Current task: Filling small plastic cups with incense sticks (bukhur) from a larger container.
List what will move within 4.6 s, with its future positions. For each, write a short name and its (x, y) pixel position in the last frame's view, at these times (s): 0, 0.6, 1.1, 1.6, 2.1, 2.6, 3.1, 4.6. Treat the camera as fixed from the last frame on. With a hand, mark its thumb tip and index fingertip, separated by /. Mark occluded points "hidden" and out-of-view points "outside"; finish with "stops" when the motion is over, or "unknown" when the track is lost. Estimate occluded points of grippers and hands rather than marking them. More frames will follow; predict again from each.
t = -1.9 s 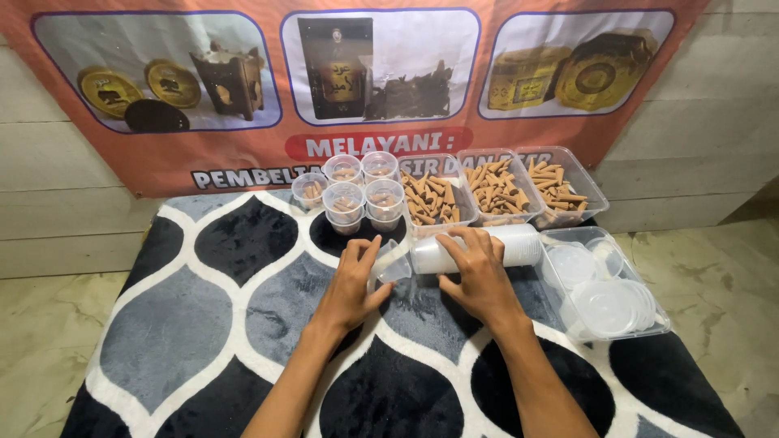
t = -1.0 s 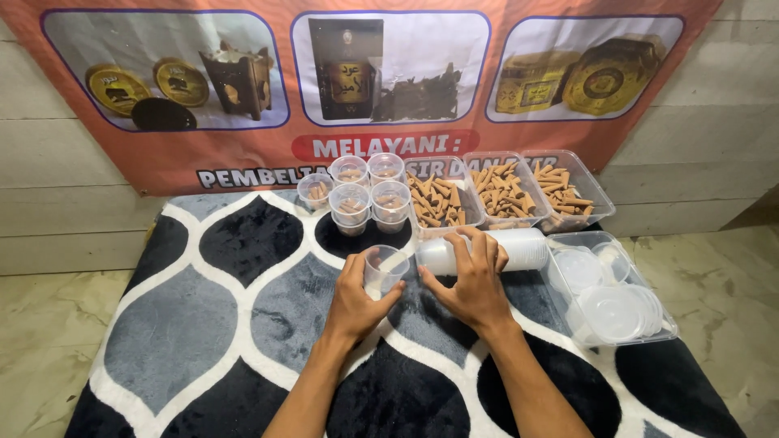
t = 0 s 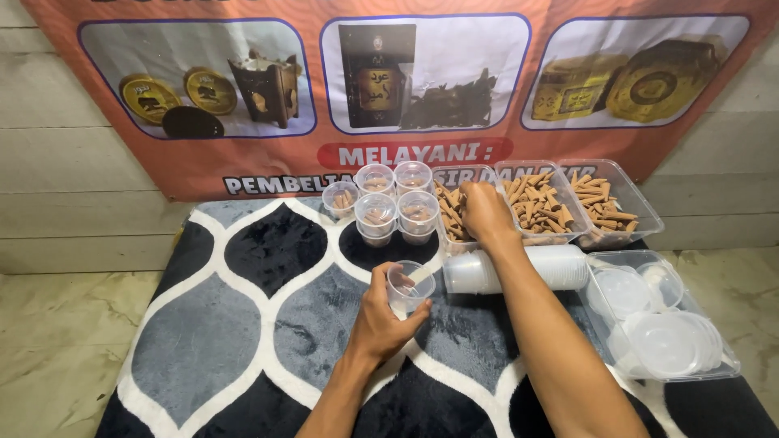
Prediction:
brown incense cone: hidden hidden hidden hidden (455, 197) (406, 284) (410, 284) hidden
right hand: (481, 211)/(468, 209) (418, 294)/(413, 275) (440, 228)/(443, 224) (467, 213)/(464, 221) (457, 201)/(458, 193) (402, 290)/(407, 286) (464, 216)/(462, 204) (404, 295)/(399, 280)

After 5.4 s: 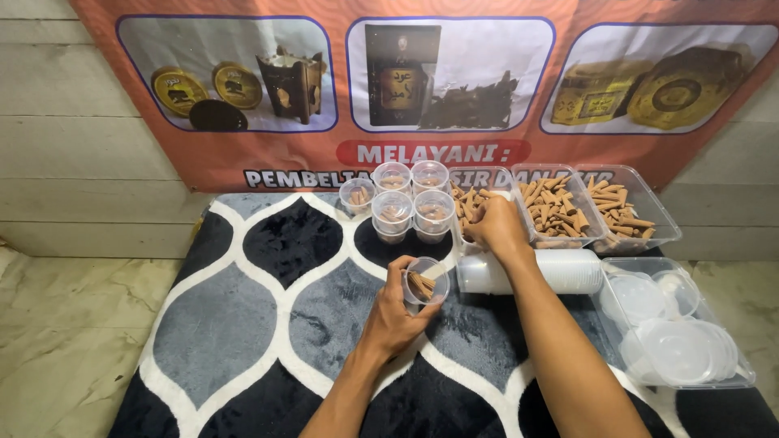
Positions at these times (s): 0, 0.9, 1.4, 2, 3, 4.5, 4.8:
small clear plastic cup: (425, 283) (418, 284) (422, 282) (422, 281) (422, 284) (406, 280) (401, 271)
left hand: (444, 300)/(418, 262) (443, 302)/(418, 263) (441, 299)/(415, 262) (442, 298)/(415, 261) (441, 303)/(416, 265) (431, 300)/(400, 258) (393, 286)/(392, 239)
right hand: (463, 233)/(470, 227) (422, 299)/(423, 296) (460, 220)/(463, 219) (463, 220)/(469, 216) (633, 273)/(633, 259) (450, 254)/(452, 251) (443, 270)/(443, 253)

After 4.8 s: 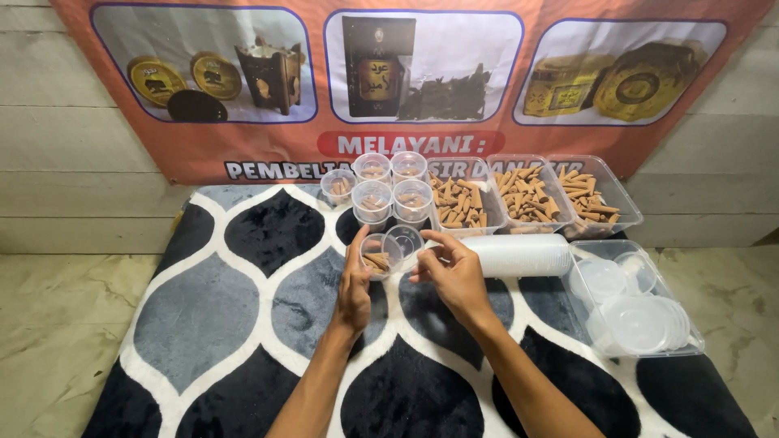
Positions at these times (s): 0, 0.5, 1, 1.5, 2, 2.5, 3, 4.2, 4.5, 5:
small clear plastic cup: (380, 257) (384, 259) (379, 264) (376, 261) (376, 265) (376, 270) (383, 277) (383, 286) (383, 281) (372, 286)
round clear plastic lid: (403, 248) (388, 254) (381, 260) (377, 258) (378, 262) (376, 266) (383, 272) (383, 281) (383, 277) (372, 282)
left hand: (372, 270)/(372, 226) (363, 256)/(376, 236) (360, 259)/(372, 245) (363, 260)/(368, 243) (361, 258)/(365, 249) (359, 259)/(359, 256) (370, 260)/(381, 251) (375, 259)/(383, 254) (372, 255)/(381, 250) (383, 262)/(380, 257)
right hand: (420, 254)/(420, 239) (400, 266)/(397, 278) (391, 272)/(385, 290) (389, 270)/(383, 293) (390, 274)/(385, 297) (386, 277)/(384, 299) (380, 265)/(381, 252) (380, 278)/(383, 279) (375, 295)/(381, 270) (372, 301)/(375, 279)

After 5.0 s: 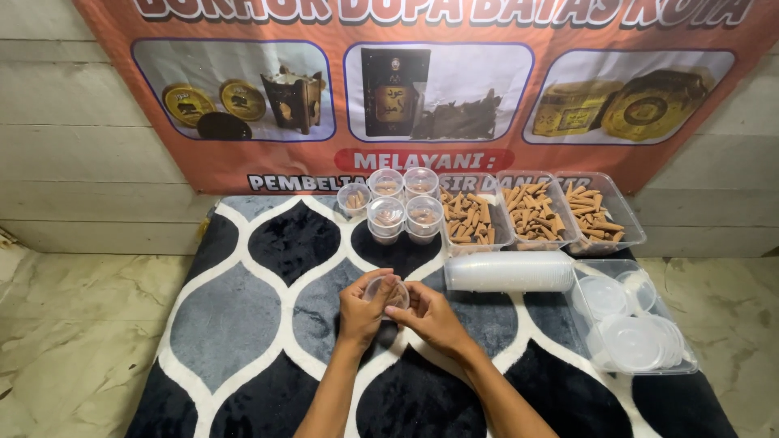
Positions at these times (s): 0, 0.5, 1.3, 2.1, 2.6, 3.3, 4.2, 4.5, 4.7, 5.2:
small clear plastic cup: (387, 298) (390, 296) (397, 294) (395, 298) (394, 298) (397, 299) (354, 266) (306, 223) (317, 190) (352, 187)
round clear plastic lid: (387, 294) (390, 293) (397, 290) (395, 293) (394, 295) (397, 296) (354, 261) (306, 218) (317, 185) (353, 181)
left hand: (398, 277)/(395, 271) (386, 274)/(394, 270) (381, 276)/(396, 268) (398, 279)/(396, 268) (391, 275)/(394, 267) (387, 272)/(396, 270) (365, 282)/(336, 259) (322, 231)/(276, 218) (332, 200)/(295, 185) (362, 201)/(327, 177)
right hand: (387, 312)/(390, 291) (391, 305)/(390, 282) (403, 280)/(398, 277) (396, 293)/(388, 270) (386, 319)/(397, 272) (387, 317)/(397, 278) (405, 284)/(406, 281) stops

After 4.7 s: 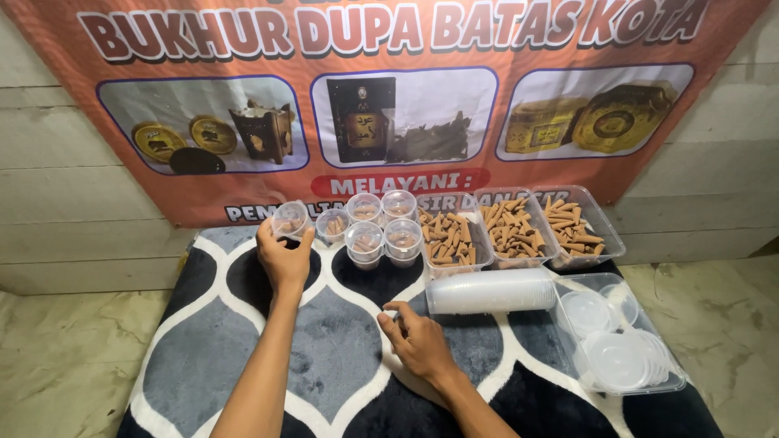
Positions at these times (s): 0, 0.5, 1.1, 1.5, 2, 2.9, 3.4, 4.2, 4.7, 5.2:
small clear plastic cup: (290, 223) (327, 217) stops
small clear plastic cup: hidden hidden hidden hidden hidden hidden (442, 298) (386, 312) stops
round clear plastic lid: (290, 218) (327, 211) stops
left hand: (310, 230)/(271, 217) (342, 228)/(305, 206) (348, 294)/(334, 279) (382, 326)/(376, 326) (381, 326)/(375, 328) (383, 323)/(381, 322) (435, 317)/(435, 283) (410, 329)/(384, 288) (409, 331)/(379, 296) (410, 329)/(390, 295)
right hand: (381, 317)/(382, 312) (380, 317)/(382, 313) (377, 327)/(381, 326) (391, 340)/(406, 341) (390, 339)/(405, 342) (440, 319)/(450, 300) (463, 321)/(454, 278) (447, 309)/(457, 284) (439, 244)/(432, 238) (452, 239)/(449, 229)

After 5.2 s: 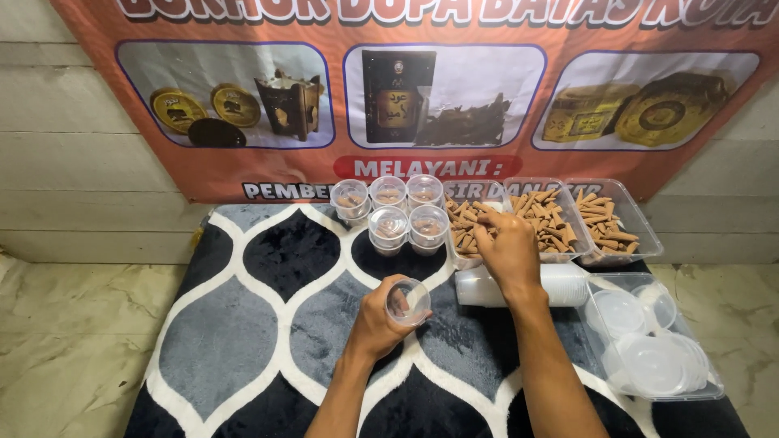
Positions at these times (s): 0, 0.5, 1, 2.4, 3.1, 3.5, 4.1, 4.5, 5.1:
brown incense cone: (486, 227) (401, 304) (407, 311) (404, 310) (406, 311) (407, 311) (405, 311) (400, 312) (406, 309)
brown incense cone: hidden hidden hidden hidden hidden hidden (441, 270) (397, 299) (403, 296)
right hand: (480, 228)/(476, 217) (421, 313)/(413, 313) (472, 229)/(467, 223) (412, 285)/(406, 275) (455, 234)/(457, 237) (459, 232)/(469, 242) (441, 277)/(448, 275) (412, 310)/(407, 308) (466, 223)/(466, 206)

